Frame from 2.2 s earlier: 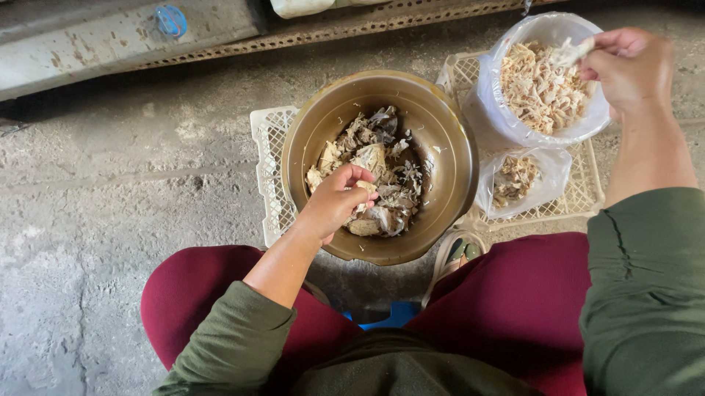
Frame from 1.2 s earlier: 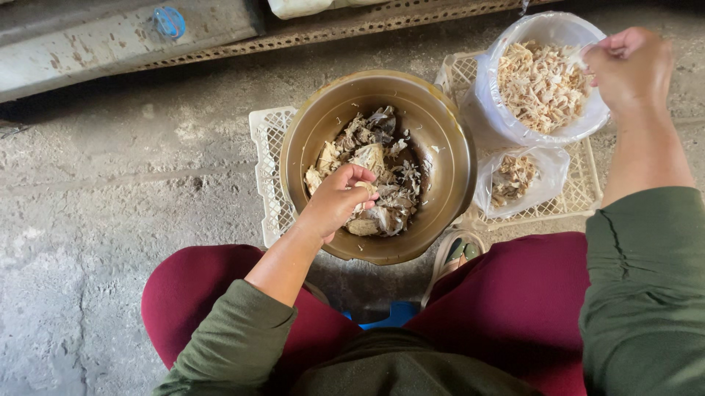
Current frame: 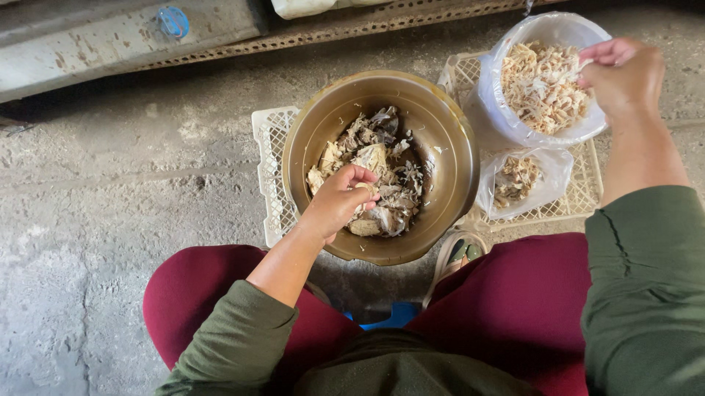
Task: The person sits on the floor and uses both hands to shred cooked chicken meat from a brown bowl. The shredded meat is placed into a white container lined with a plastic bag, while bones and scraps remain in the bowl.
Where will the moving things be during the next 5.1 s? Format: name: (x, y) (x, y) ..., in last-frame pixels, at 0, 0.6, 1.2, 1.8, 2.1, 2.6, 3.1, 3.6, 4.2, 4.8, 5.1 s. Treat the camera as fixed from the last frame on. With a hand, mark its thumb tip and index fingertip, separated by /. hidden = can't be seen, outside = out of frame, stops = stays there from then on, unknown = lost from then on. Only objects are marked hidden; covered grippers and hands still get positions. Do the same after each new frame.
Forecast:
small piece of cooked chicken: (365, 190) (366, 191) (362, 196) (361, 200) (362, 202) (363, 198) (374, 188) (388, 178) (382, 175) stops
clump of shredded chicken: (571, 72) (530, 88) (581, 42) (588, 34) (534, 80) (562, 76) hidden hidden hidden hidden hidden
left hand: (367, 193)/(374, 181) (368, 193)/(374, 182) (364, 193)/(370, 183) (364, 196)/(370, 184) (364, 196)/(369, 186) (366, 201)/(372, 185) (371, 189)/(373, 176) (386, 191)/(387, 169) (378, 180)/(377, 161) (382, 181)/(383, 171) (379, 180)/(381, 169)
right hand: (587, 74)/(585, 57) (530, 98)/(524, 76) (606, 45)/(607, 32) (587, 42)/(597, 41) (521, 108)/(533, 69) (594, 47)/(602, 47) (561, 65)/(560, 48) (393, 188)/(390, 160) (402, 178)/(399, 157) (397, 178)/(393, 165) (395, 175)/(393, 158)

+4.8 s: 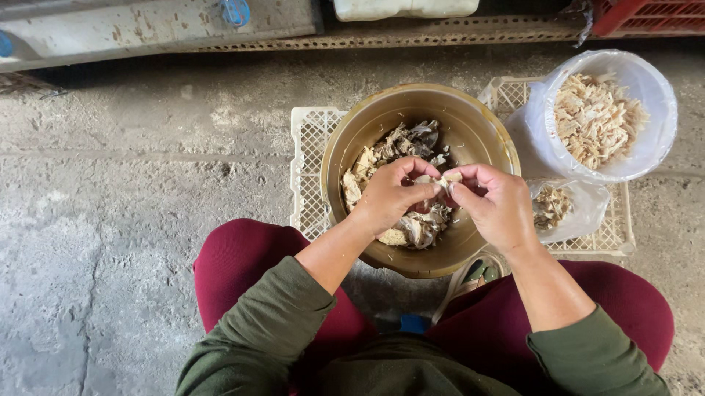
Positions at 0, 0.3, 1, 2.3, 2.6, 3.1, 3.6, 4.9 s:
right hand: (452, 186)/(449, 173) (452, 183)/(452, 166) (448, 190)/(448, 172) (443, 190)/(444, 172) (451, 179)/(447, 167) (463, 174)/(455, 169) (449, 186)/(449, 174) (462, 177)/(458, 167)

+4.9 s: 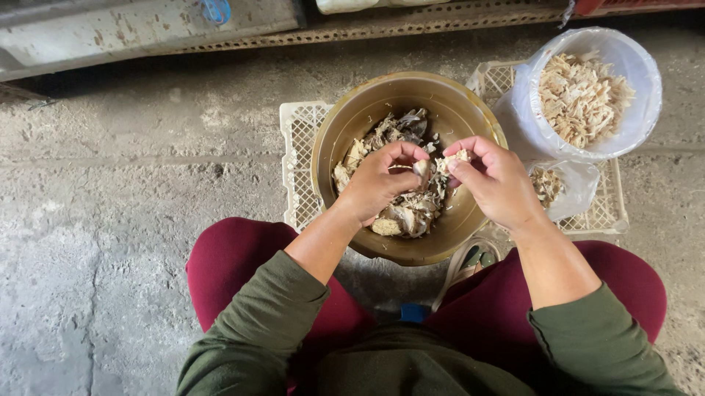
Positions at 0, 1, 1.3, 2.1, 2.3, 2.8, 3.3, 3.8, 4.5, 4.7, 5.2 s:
small piece of cooked chicken: (427, 168) (428, 172) (432, 171) (428, 162) (414, 158) (420, 164) (422, 165) (423, 164) (424, 160) (428, 164) (430, 158)
left hand: (420, 180)/(426, 159) (427, 179)/(424, 172) (430, 177)/(426, 174) (427, 169)/(426, 167) (414, 157)/(410, 155) (425, 167)/(427, 165) (428, 172)/(429, 163) (431, 173)/(430, 164) (423, 165)/(427, 158) (422, 169)/(425, 163) (423, 171)/(421, 158)
right hand: (450, 166)/(446, 156) (432, 187)/(430, 163) (437, 184)/(436, 167) (440, 163)/(440, 157) (454, 154)/(450, 149) (447, 154)/(444, 151) (435, 174)/(434, 171) (438, 173)/(433, 166) (438, 172)/(435, 160) (436, 175)/(435, 162) (454, 162)/(449, 153)

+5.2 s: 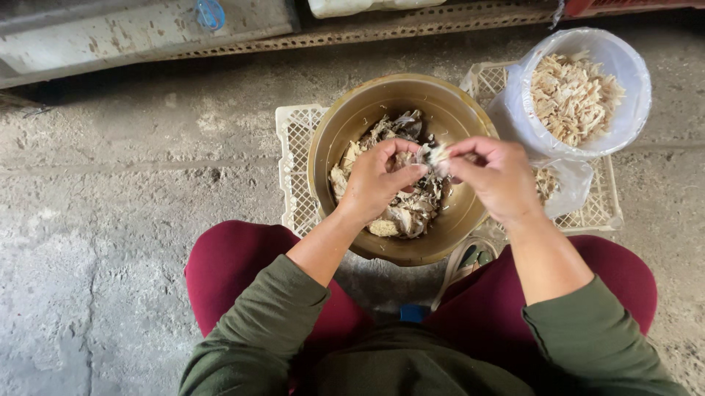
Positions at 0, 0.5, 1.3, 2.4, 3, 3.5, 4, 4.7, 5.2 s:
small piece of cooked chicken: (427, 158) (426, 162) (426, 168) (427, 164) (425, 162) (425, 162) (424, 161) (447, 162) (438, 162)
right hand: (451, 162)/(447, 153) (436, 168)/(436, 160) (435, 180)/(434, 169) (433, 176)/(429, 160) (436, 169)/(432, 157) (431, 171)/(435, 161) (436, 173)/(432, 158) (461, 157)/(454, 157) (442, 165)/(440, 152)

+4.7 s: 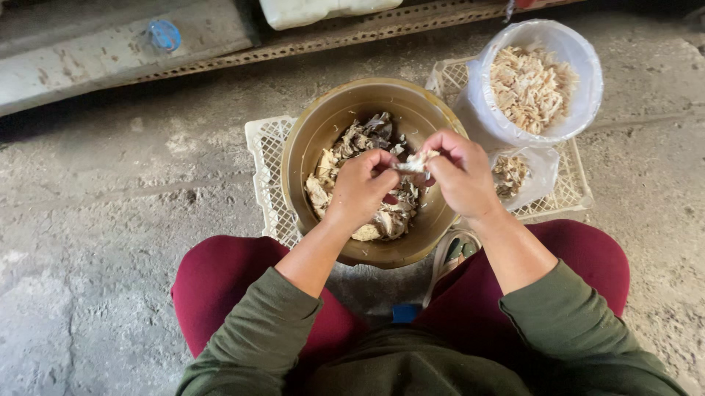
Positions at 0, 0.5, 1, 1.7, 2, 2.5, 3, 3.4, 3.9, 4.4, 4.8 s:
small piece of cooked chicken: (416, 163) (408, 163) (418, 159) (403, 168) (404, 166) (403, 163) (404, 167) (428, 145) (411, 171) (594, 68) (535, 94)
left hand: (393, 175)/(397, 172) (402, 173)/(400, 164) (382, 178)/(398, 159) (391, 178)/(392, 153) (393, 173)/(394, 166) (392, 173)/(391, 157) (393, 174)/(393, 166) (391, 171)/(391, 166) (391, 177)/(383, 164) (384, 170)/(381, 169) (354, 165)/(351, 157)
right hand: (429, 157)/(423, 158) (411, 167)/(408, 154) (419, 165)/(414, 153) (402, 174)/(402, 158) (406, 173)/(404, 164) (402, 169)/(403, 159) (402, 174)/(405, 160) (429, 141)/(424, 140) (403, 177)/(397, 162) (565, 54)/(581, 61) (525, 106)/(522, 91)

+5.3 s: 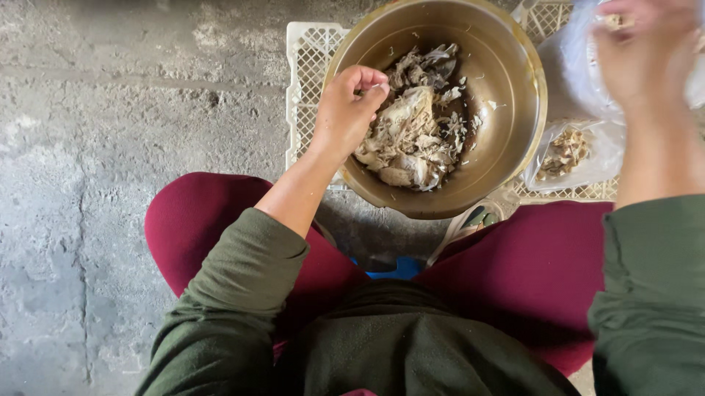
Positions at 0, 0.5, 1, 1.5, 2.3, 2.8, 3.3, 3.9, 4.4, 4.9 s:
white chunk of chicken meat: hidden hidden (427, 132) (396, 140) (451, 115) (459, 124) (460, 117) (444, 101) (451, 96) (441, 110)
left hand: (386, 85)/(384, 82) (385, 80)/(383, 81) (389, 95)/(387, 88) (391, 97)/(389, 86) (437, 131)/(444, 105) (446, 130)/(451, 115) (424, 121)/(436, 98) (442, 113)/(444, 87) (422, 89)/(426, 81) (449, 127)/(455, 93)
right hand: (597, 34)/(608, 24) (412, 175)/(395, 160) (423, 146)/(414, 125) (396, 150)/(393, 133) (454, 127)/(459, 110) (477, 122)/(470, 111) (485, 120)/(481, 99) (456, 123)/(458, 106) (476, 105)/(477, 92) (456, 125)/(462, 97)

